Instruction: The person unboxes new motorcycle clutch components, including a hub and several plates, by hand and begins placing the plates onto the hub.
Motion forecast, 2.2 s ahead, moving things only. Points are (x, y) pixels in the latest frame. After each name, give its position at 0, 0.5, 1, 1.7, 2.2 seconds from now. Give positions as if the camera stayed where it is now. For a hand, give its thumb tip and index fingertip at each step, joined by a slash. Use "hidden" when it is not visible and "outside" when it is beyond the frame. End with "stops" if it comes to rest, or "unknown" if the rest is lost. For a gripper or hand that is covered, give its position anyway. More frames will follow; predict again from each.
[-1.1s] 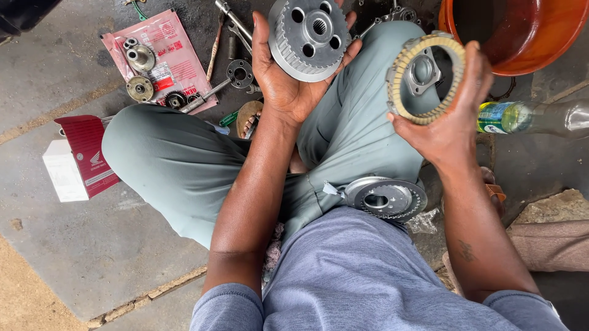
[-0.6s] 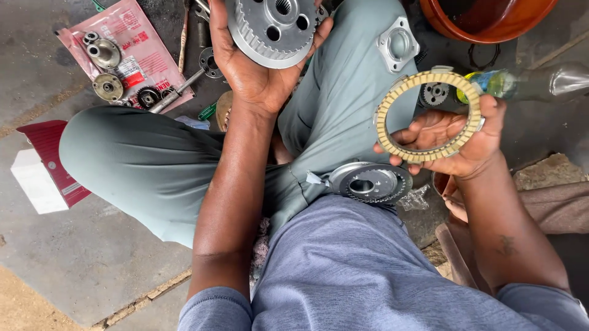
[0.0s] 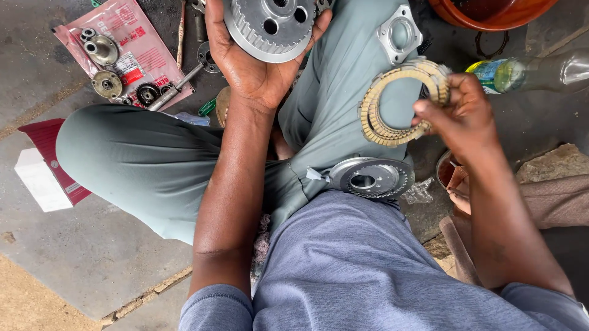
silver splined clutch hub: (271, 18) (274, 20) (272, 22) (275, 17) (290, 14)
stack of tan clutch friction plates: (403, 103) (389, 107) (384, 110) stops
single tan clutch friction plate: hidden hidden (393, 107) (440, 81) (292, 19)
left hand: (208, 8)/outside (211, 10)/outside (208, 11)/outside (204, 7)/outside outside
right hand: (422, 101)/(433, 82) (418, 98)/(428, 87) (422, 95)/(430, 89) (510, 72)/(500, 65) (342, 68)/(336, 59)

